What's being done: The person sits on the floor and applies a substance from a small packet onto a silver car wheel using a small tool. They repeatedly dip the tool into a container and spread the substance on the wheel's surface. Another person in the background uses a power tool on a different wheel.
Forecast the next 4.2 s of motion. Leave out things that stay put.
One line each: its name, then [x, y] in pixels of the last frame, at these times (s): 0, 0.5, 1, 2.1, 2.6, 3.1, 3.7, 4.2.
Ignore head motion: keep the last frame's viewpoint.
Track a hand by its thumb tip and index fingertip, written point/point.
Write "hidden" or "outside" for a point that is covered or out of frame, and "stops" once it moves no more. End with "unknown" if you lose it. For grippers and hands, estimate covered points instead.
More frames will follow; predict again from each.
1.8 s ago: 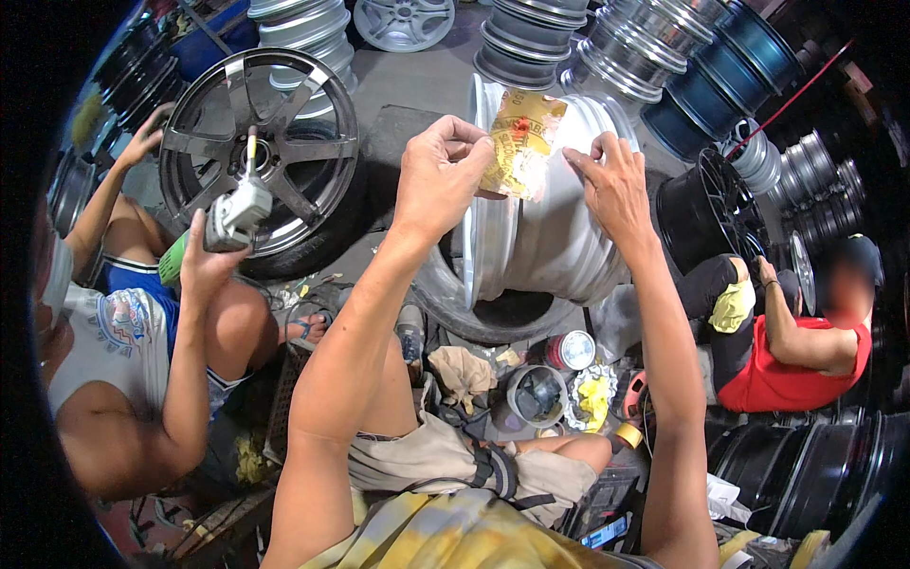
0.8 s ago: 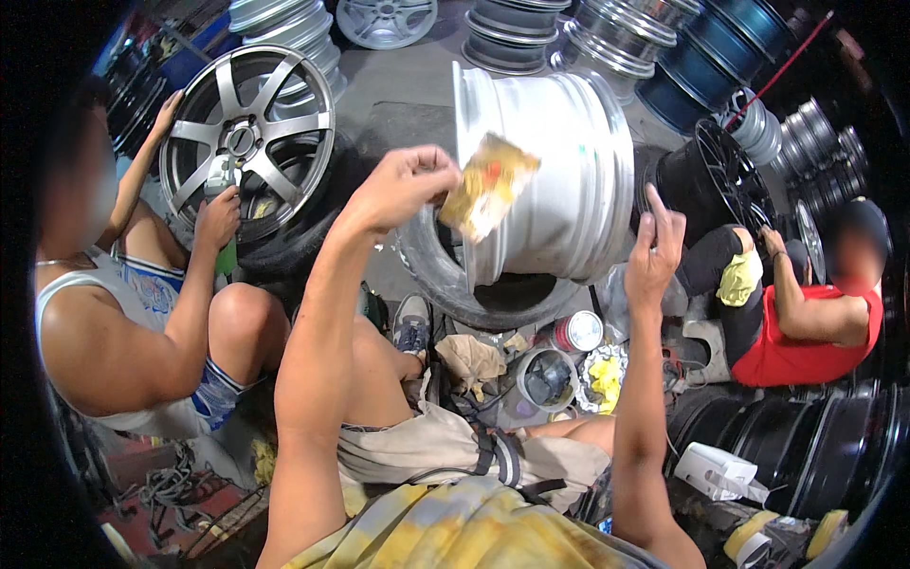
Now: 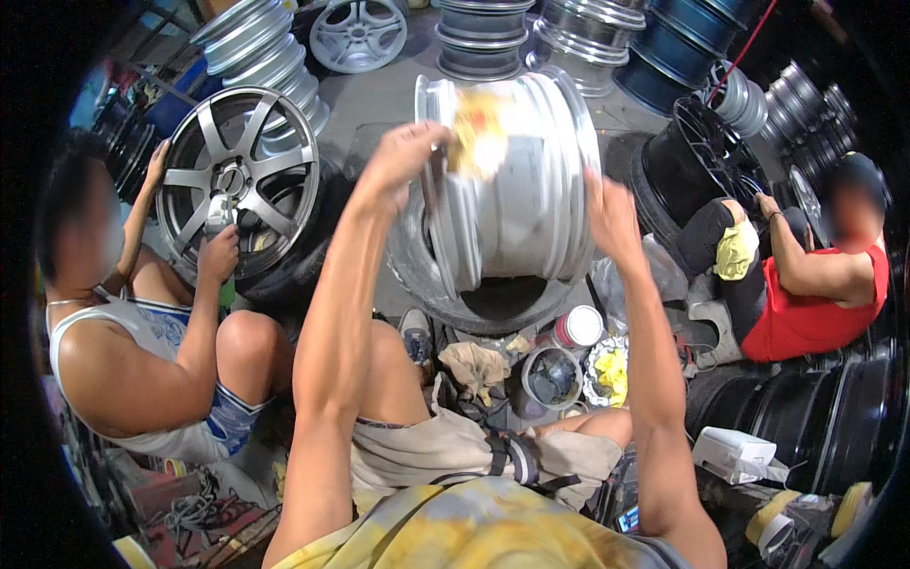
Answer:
gold foil card with putty: [478, 134] [457, 203] [464, 299] [449, 159] [512, 213] [491, 184] [468, 170] [468, 171]
left hand: [450, 135]/[455, 140] [430, 200]/[432, 202] [449, 282]/[445, 276] [421, 163]/[421, 163] [488, 205]/[484, 207] [467, 181]/[466, 183] [441, 169]/[439, 174] [442, 169]/[440, 175]
right hand: [590, 173]/[591, 193] [594, 239]/[589, 227] [576, 263]/[576, 260] [608, 274]/[607, 264] [567, 265]/[551, 243] [568, 271]/[556, 260] [581, 253]/[569, 221] [581, 246]/[566, 217]

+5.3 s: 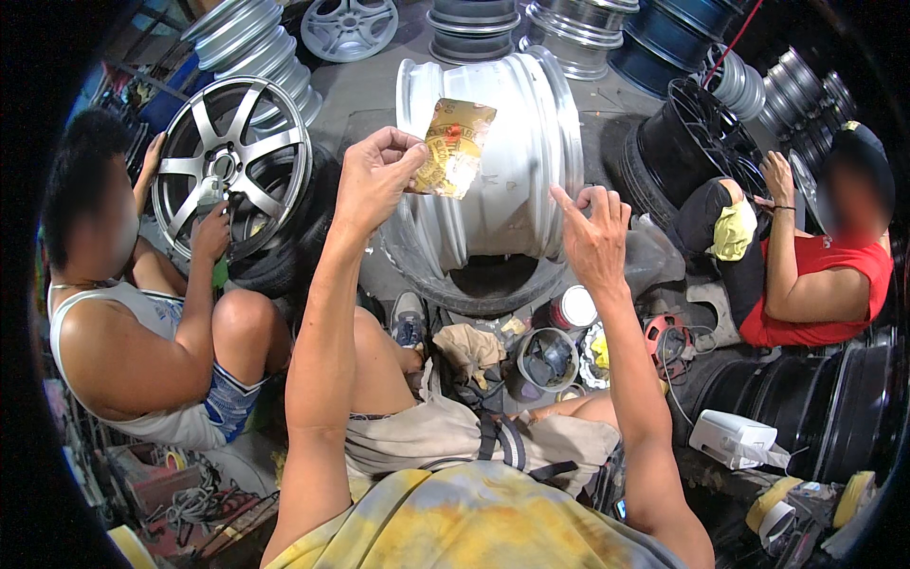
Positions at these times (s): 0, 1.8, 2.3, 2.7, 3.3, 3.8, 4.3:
gold foil card with putty: [451, 148] [469, 162] [419, 132] [418, 129] [422, 140] [425, 142] [346, 111]
left hand: [425, 146]/[424, 152] [446, 158]/[442, 162] [392, 137]/[393, 138] [389, 130]/[386, 134] [392, 141]/[390, 146] [397, 143]/[394, 150] [324, 125]/[325, 129]
right hand: [571, 216]/[557, 187] [539, 211]/[519, 191] [542, 221]/[524, 204] [569, 98]/[553, 92] [560, 78]/[547, 75] [555, 71]/[543, 69] [560, 129]/[544, 121]

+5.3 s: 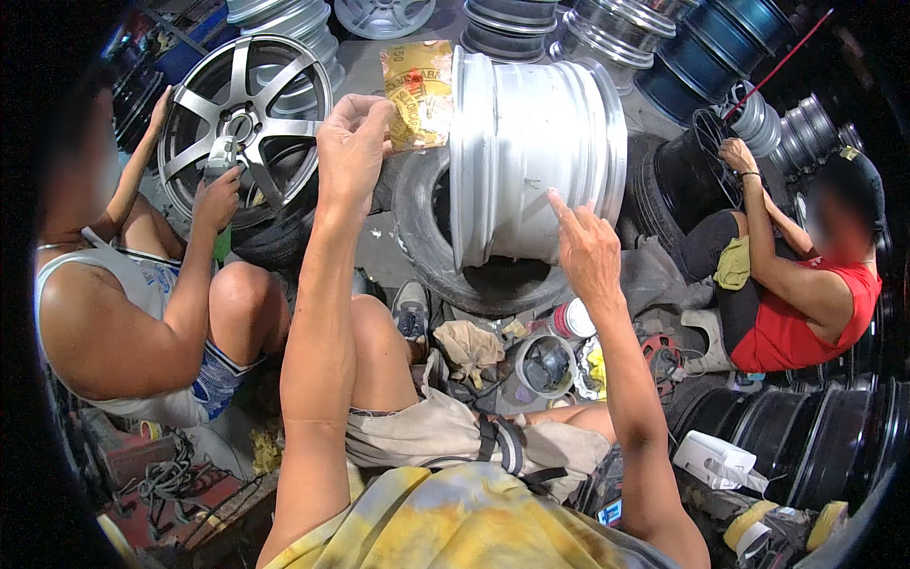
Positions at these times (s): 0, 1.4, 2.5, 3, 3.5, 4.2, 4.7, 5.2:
gold foil card with putty: [417, 95] [401, 100] [417, 103] [455, 118] [459, 119] [509, 159] [459, 120] [467, 126]
left hand: [388, 101]/[388, 106] [376, 109]/[376, 111] [388, 108]/[388, 111] [427, 117]/[422, 116] [430, 119]/[425, 120] [485, 149]/[478, 150] [433, 120]/[429, 120] [439, 123]/[434, 125]
right hand: [567, 227]/[553, 191] [518, 181]/[500, 162] [570, 250]/[561, 222] [565, 226]/[551, 191] [566, 225]/[555, 193] [551, 207]/[531, 188] [579, 235]/[568, 208] [574, 226]/[555, 194]

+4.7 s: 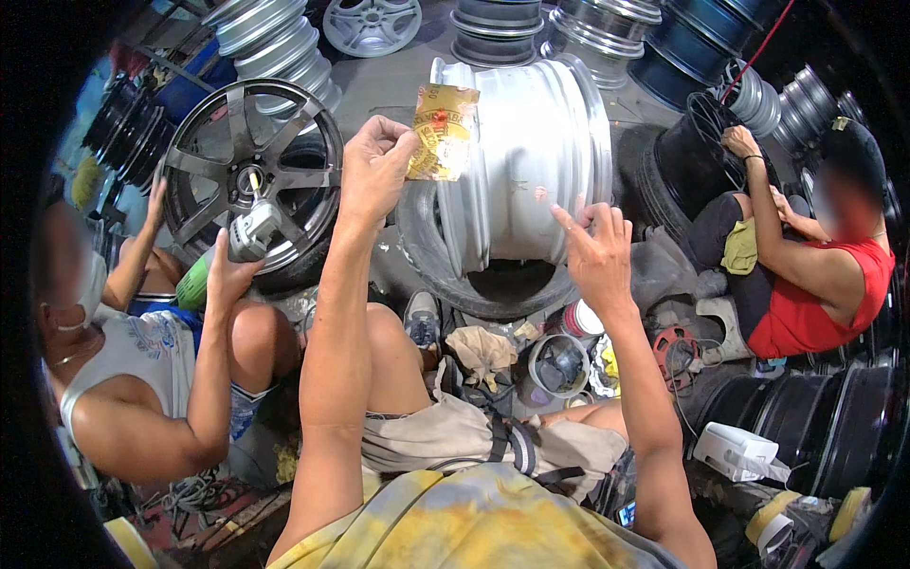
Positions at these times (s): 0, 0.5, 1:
right hand: [574, 232]/[559, 207] [569, 224]/[546, 194] [568, 218]/[543, 188]

